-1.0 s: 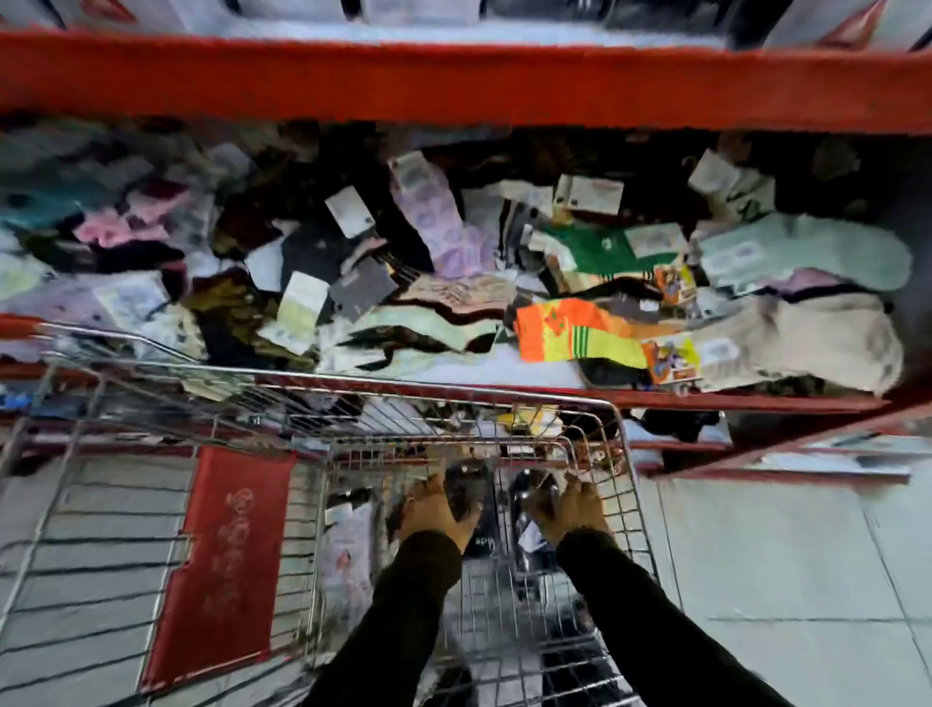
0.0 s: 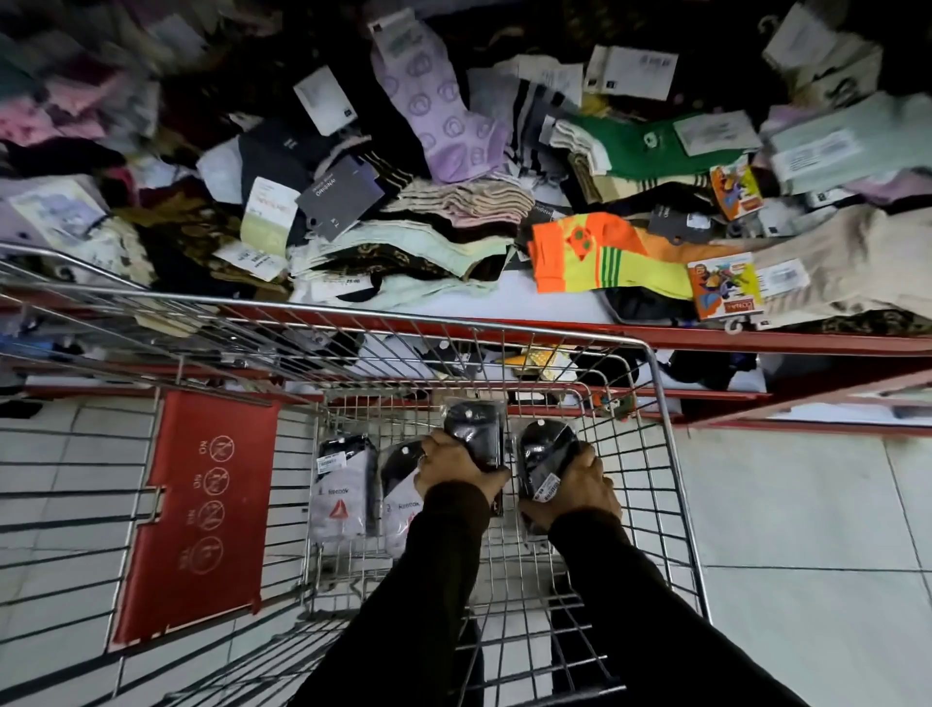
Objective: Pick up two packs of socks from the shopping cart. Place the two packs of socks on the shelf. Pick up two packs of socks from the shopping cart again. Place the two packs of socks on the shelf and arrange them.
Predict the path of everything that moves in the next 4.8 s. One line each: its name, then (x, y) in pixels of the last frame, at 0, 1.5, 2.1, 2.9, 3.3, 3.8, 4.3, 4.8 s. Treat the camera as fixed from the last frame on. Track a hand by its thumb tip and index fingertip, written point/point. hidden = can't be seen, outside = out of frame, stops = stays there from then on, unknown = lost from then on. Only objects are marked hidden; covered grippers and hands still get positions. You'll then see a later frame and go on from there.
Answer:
black Adidas sock pack: (475, 445) hidden outside stops
black sock pack with white sticker: (545, 466) outside outside stops
grey Reebok sock pack with price sticker: (342, 496) hidden hidden (347, 475) (351, 477) (328, 394) outside outside
grey and black Reebok sock pack: (403, 496) hidden hidden (407, 486) (419, 478) (426, 420) hidden hidden

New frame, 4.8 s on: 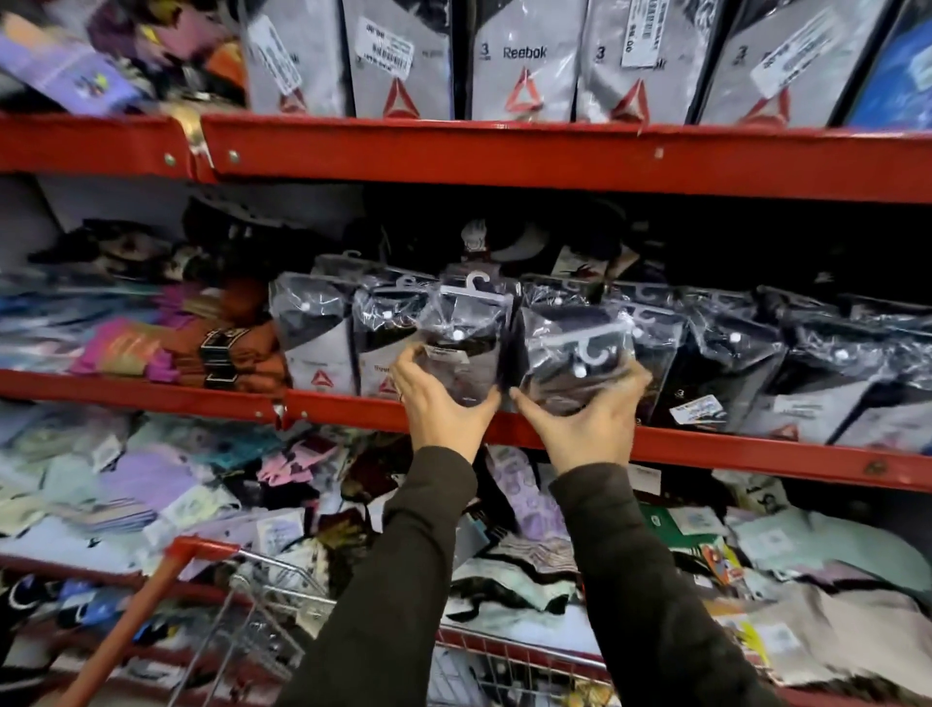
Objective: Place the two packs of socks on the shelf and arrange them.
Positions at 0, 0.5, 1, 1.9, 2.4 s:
black sock pack with white sticker: (721, 376) (721, 376) (721, 376) (721, 376) (687, 376)
grey and black Reebok sock pack: (574, 357) (556, 364) (542, 359) (563, 359) (563, 359)
left hand: (497, 390)/(429, 351) (497, 393)/(429, 352) (486, 375)/(477, 299) (566, 371)/(552, 257) (643, 374)/(668, 291)
right hand: (516, 389)/(605, 355) (508, 388)/(595, 367) (528, 367)/(570, 286) (601, 376)/(638, 260) (703, 382)/(709, 299)

